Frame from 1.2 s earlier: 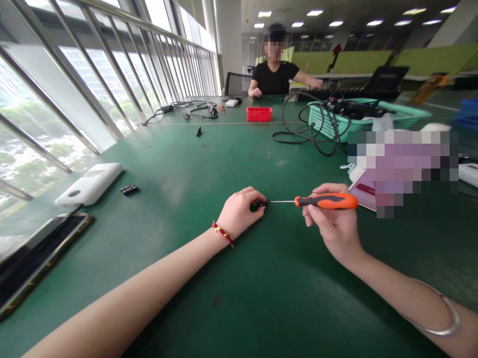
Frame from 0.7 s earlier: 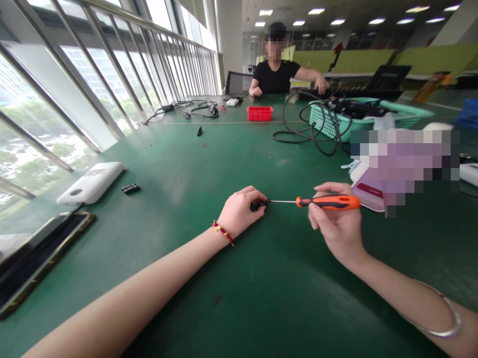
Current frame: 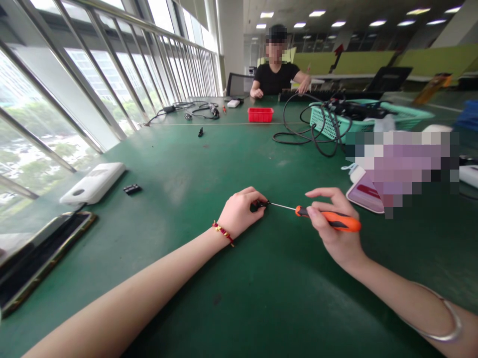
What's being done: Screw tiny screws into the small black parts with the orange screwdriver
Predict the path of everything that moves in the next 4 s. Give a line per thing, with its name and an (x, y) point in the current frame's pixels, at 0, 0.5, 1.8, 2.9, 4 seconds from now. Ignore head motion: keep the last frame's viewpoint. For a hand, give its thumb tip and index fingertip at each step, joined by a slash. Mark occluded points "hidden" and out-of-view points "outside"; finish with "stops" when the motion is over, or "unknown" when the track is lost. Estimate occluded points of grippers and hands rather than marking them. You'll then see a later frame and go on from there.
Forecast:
orange screwdriver: (318, 216) (317, 217) (310, 223) stops
right hand: (306, 208)/(309, 199) (303, 210)/(305, 207) (301, 221)/(303, 223) (300, 215)/(305, 213) (301, 220)/(312, 194)

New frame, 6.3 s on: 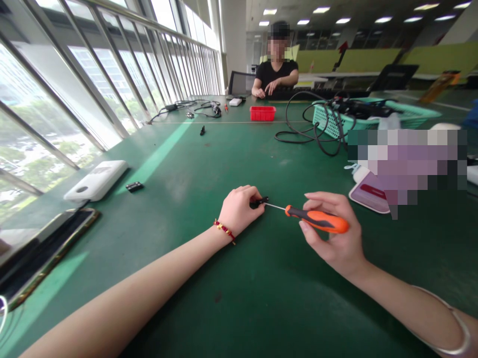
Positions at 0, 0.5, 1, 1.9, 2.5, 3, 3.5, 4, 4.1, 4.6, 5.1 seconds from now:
orange screwdriver: (309, 216) (310, 223) (318, 216) (320, 217) (276, 195) (280, 193) stops
left hand: (261, 205)/(259, 206) (261, 204)/(259, 206) (262, 205)/(259, 205) (262, 205)/(260, 206) (262, 205)/(265, 203) (267, 204)/(267, 204) stops
right hand: (300, 223)/(306, 201) (299, 222)/(302, 204) (311, 210)/(311, 215) (314, 207)/(310, 212) (271, 205)/(269, 199) (275, 204)/(271, 200) stops

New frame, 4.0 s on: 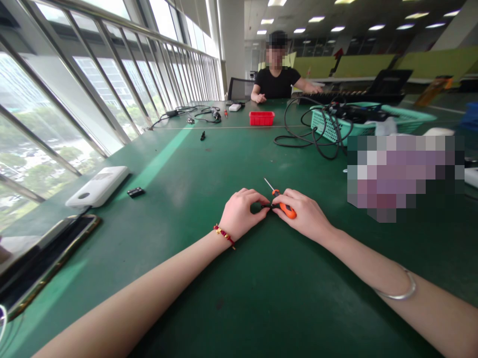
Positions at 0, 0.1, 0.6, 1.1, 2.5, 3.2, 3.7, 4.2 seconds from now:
orange screwdriver: (280, 200) (280, 200) (280, 200) (281, 199) (283, 195) (291, 191) stops
small black part: (263, 207) (263, 207) (263, 208) (262, 208) (267, 205) (223, 208) (163, 209) (164, 208)
left hand: (267, 209)/(269, 207) (267, 209)/(270, 206) (267, 210)/(270, 209) (267, 210)/(269, 209) (266, 209)/(267, 208) (226, 214)/(225, 212) (166, 206)/(159, 206) (167, 207)/(160, 208)
right hand: (276, 209)/(274, 207) (276, 209)/(273, 207) (276, 211)/(274, 207) (276, 210)/(274, 206) (279, 206)/(275, 203) (286, 199)/(281, 198) stops

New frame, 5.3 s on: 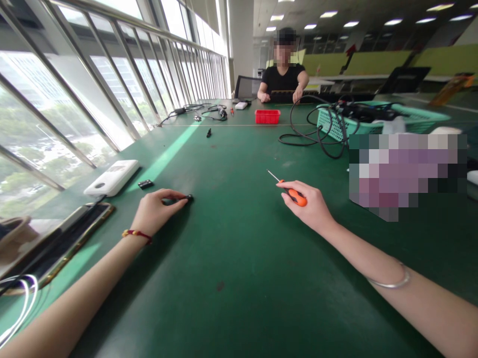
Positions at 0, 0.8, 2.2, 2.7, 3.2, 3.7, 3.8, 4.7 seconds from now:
orange screwdriver: (288, 190) (309, 186) (312, 190) stops
small black part: (185, 200) (261, 196) stops
left hand: (190, 200)/(187, 199) (264, 197)/(264, 196) stops
right hand: (285, 196)/(279, 189) (303, 189)/(305, 186) (308, 191)/(313, 185) stops

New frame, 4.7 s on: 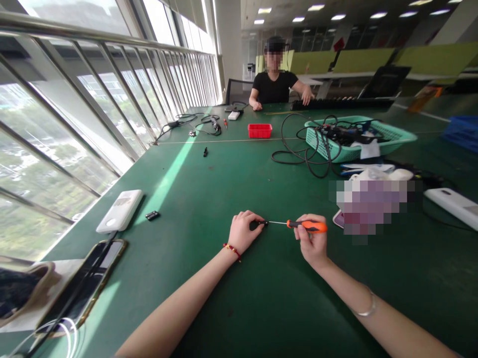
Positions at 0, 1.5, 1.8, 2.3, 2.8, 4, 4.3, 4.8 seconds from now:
orange screwdriver: (300, 225) (281, 202) (281, 202) (277, 200) (277, 201) (279, 205) stops
right hand: (299, 226)/(302, 221) (276, 193)/(282, 201) (277, 193)/(283, 201) (273, 198)/(279, 193) (272, 200)/(279, 195) stops

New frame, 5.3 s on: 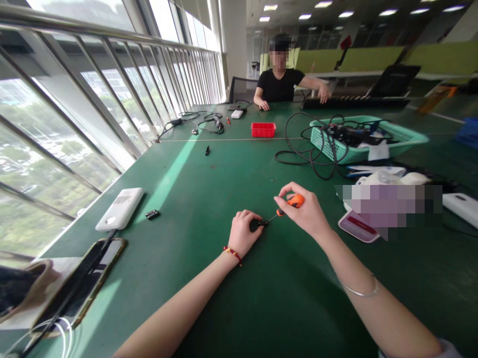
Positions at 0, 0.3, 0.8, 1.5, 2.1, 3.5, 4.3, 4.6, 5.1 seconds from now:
orange screwdriver: (285, 208) (282, 205) (284, 206) (281, 203) (281, 205) (281, 213) stops
right hand: (277, 200)/(283, 199) (276, 203)/(282, 194) (277, 200)/(284, 201) (277, 204)/(282, 194) (275, 202)/(282, 201) (275, 205)/(282, 211) stops

